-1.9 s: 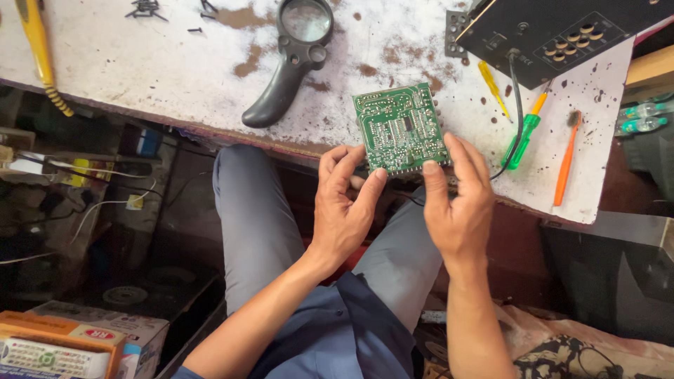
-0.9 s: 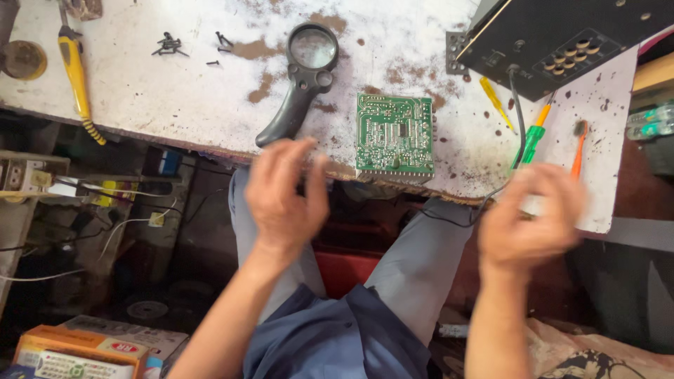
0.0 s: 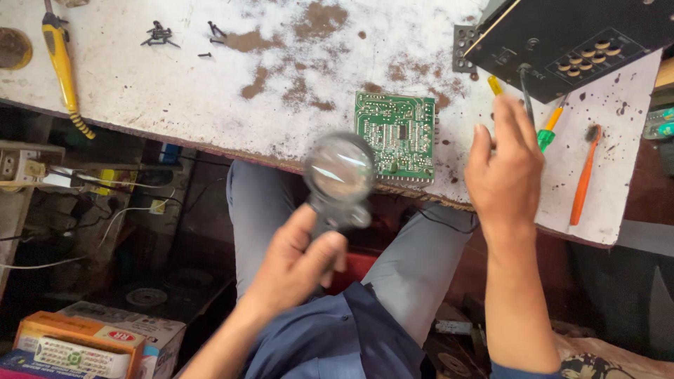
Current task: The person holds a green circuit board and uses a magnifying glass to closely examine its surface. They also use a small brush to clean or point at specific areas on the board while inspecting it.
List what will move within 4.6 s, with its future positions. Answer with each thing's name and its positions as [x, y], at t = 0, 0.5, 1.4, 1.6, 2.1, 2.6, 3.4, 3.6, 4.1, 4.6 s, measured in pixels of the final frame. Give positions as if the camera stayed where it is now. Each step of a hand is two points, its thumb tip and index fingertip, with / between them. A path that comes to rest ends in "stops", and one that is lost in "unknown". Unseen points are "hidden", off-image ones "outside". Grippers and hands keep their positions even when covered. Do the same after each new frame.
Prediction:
black magnifying glass: [334, 213] [395, 207] [413, 221] [414, 222] [411, 221] stops
small yellow screwdriver: [495, 85] [482, 106] [475, 185] [459, 178] [448, 188] [450, 171] [460, 159] [459, 158] [458, 159] [448, 175]
left hand: [342, 238]/[347, 217] [395, 235]/[386, 221] [411, 251]/[395, 240] [411, 252]/[399, 238] [409, 250]/[404, 233] [406, 248]/[401, 231] [406, 248]/[401, 231] [406, 249]/[399, 233] [405, 248]/[397, 236] [404, 250]/[400, 231]
right hand: [483, 132]/[505, 102] [493, 119]/[495, 117] [445, 179]/[461, 171] [428, 175]/[445, 172] [419, 176]/[435, 177] [416, 165]/[434, 154] [414, 168]/[436, 157] [415, 165]/[435, 158] [416, 169]/[435, 157] [416, 170]/[432, 166]

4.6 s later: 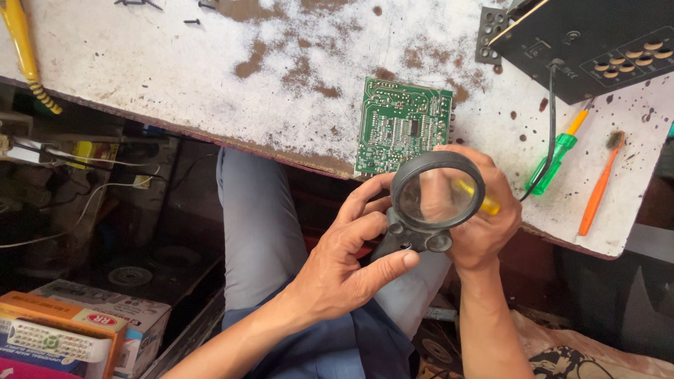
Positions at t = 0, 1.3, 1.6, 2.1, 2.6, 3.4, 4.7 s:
small yellow screwdriver: [476, 197] [452, 221] [458, 221] [467, 208] [469, 205] [443, 217] [442, 214]
left hand: [412, 265]/[407, 241] [411, 265]/[411, 239] [411, 266]/[411, 238] [412, 265]/[408, 241] [411, 266]/[410, 241] [410, 263]/[408, 238] [412, 259]/[414, 229]
right hand: [427, 174]/[446, 170] [419, 176]/[429, 185] [424, 174]/[430, 182] [433, 170]/[441, 177] [434, 172]/[445, 180] [415, 181]/[429, 191] [416, 174]/[418, 184]

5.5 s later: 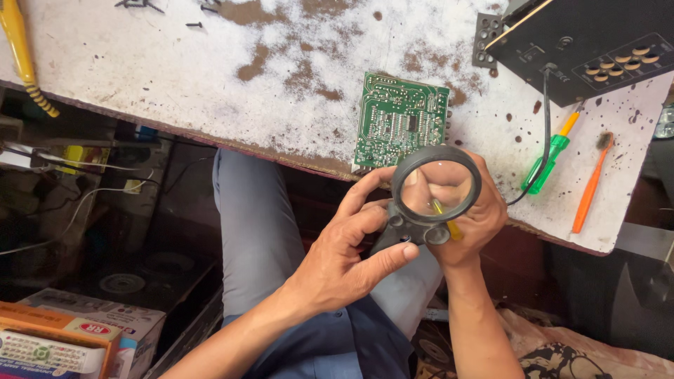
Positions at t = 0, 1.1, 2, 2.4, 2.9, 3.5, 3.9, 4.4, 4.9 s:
small yellow screwdriver: [442, 214] [439, 209] [607, 249] [616, 216] [620, 229] [568, 223] [550, 229] [512, 225] [508, 222]
orange toothbrush: [593, 182] [593, 182] [593, 182] [593, 182] [643, 189] [533, 175] [505, 212] [462, 194] [463, 187]
left hand: [414, 259]/[411, 231] [415, 258]/[414, 228] [411, 256]/[407, 229] [416, 258]/[409, 237] [413, 260]/[394, 244] [415, 259]/[393, 240] [416, 258]/[396, 237] [414, 258]/[403, 240] [407, 256]/[404, 229]
right hand: [412, 175]/[428, 190] [412, 174]/[428, 187] [594, 186]/[618, 194] [608, 199]/[611, 196] [614, 196]/[610, 197] [533, 179]/[542, 164] [493, 192]/[504, 187] [475, 188]/[476, 190] [470, 178]/[473, 174]

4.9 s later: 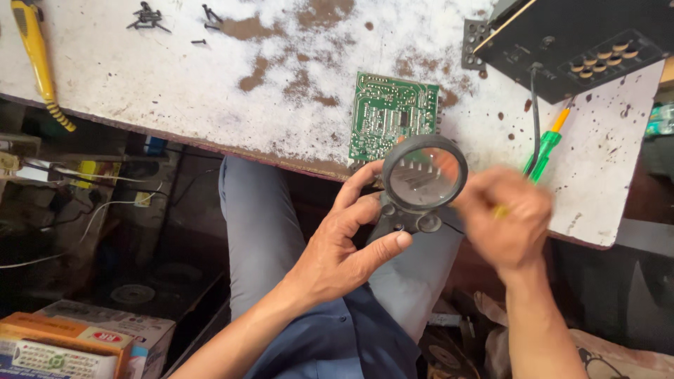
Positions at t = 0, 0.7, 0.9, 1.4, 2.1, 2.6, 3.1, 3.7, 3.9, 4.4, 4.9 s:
black magnifying glass: [409, 214] [393, 214] [381, 219] [373, 218] [380, 221] [380, 223] [383, 221] [386, 204] [387, 201] [387, 196] [391, 193]
small yellow screwdriver: [501, 213] [599, 240] [610, 223] [609, 226] [598, 226] [588, 226] [485, 180] [470, 192] [477, 192] [481, 183] [496, 177]
orange toothbrush: [451, 171] [597, 168] [605, 177] [576, 176] stops
left hand: [406, 245]/[404, 221] [390, 244]/[393, 211] [380, 251]/[383, 218] [371, 248]/[371, 224] [378, 252]/[375, 231] [376, 253]/[368, 238] [380, 249]/[367, 237] [384, 233]/[385, 202] [385, 230]/[379, 209] [387, 223]/[371, 214] [390, 220]/[363, 218]
right hand: [465, 173]/[467, 170] [584, 188]/[579, 186] [597, 200]/[601, 189] [615, 218]/[610, 212] [618, 231]/[604, 225] [565, 208]/[543, 206] [444, 166]/[458, 159] [437, 172]/[449, 164] [448, 168]/[457, 166] [459, 164]/[467, 162] [475, 160]/[483, 156]

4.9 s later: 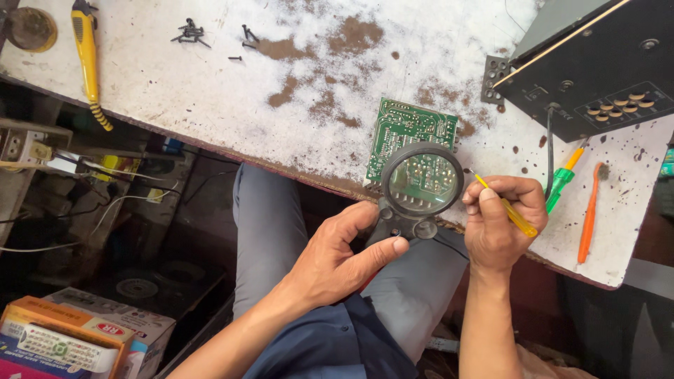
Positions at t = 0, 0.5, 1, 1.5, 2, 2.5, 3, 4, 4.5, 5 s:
black magnifying glass: [405, 219] [408, 216] [408, 214] [407, 201] [407, 195] [408, 191] [404, 188] [395, 183] [326, 158] [373, 186]
small yellow screwdriver: [509, 210] [504, 212] [505, 213] [503, 213] [504, 214] [504, 213] [502, 214] [502, 212] [513, 188] [508, 167]
left hand: [403, 246]/[377, 241] [405, 242]/[386, 235] [405, 241]/[379, 235] [404, 229]/[388, 222] [404, 221]/[378, 223] [403, 217]/[386, 225] [402, 216]/[382, 224] [391, 210]/[373, 219] [335, 186]/[343, 172] [376, 212]/[378, 197]
right hand: [489, 191]/[498, 188] [484, 194]/[494, 189] [484, 196]/[494, 189] [482, 195]/[493, 190] [482, 196]/[491, 190] [483, 196]/[492, 191] [482, 197]/[491, 190] [481, 197]/[490, 191] [495, 160]/[496, 139] [484, 137]/[488, 121]

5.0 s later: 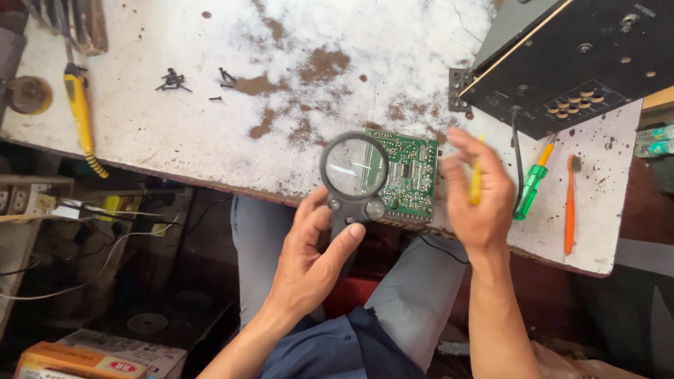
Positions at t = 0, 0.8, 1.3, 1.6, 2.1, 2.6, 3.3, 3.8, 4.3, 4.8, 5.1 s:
black magnifying glass: [354, 206] [392, 196] stops
small yellow screwdriver: [476, 179] [445, 141] [440, 141] stops
left hand: [358, 231]/[359, 215] [393, 220]/[391, 211] [393, 218]/[385, 214] [392, 218]/[374, 225] [392, 218]/[370, 227] [393, 218]/[369, 225] [393, 219]/[369, 226] [393, 218]/[377, 219] [393, 217]/[377, 221] [392, 218]/[370, 224] [393, 218]/[377, 219]
right hand: [451, 153]/[455, 137] [410, 151]/[417, 136] [398, 147]/[410, 135] [399, 142]/[403, 133] [400, 141]/[409, 140] [402, 142]/[409, 140] [403, 137]/[409, 135] [402, 136]/[411, 138] [400, 136]/[411, 144] [401, 135]/[408, 133] [397, 138]/[407, 137]

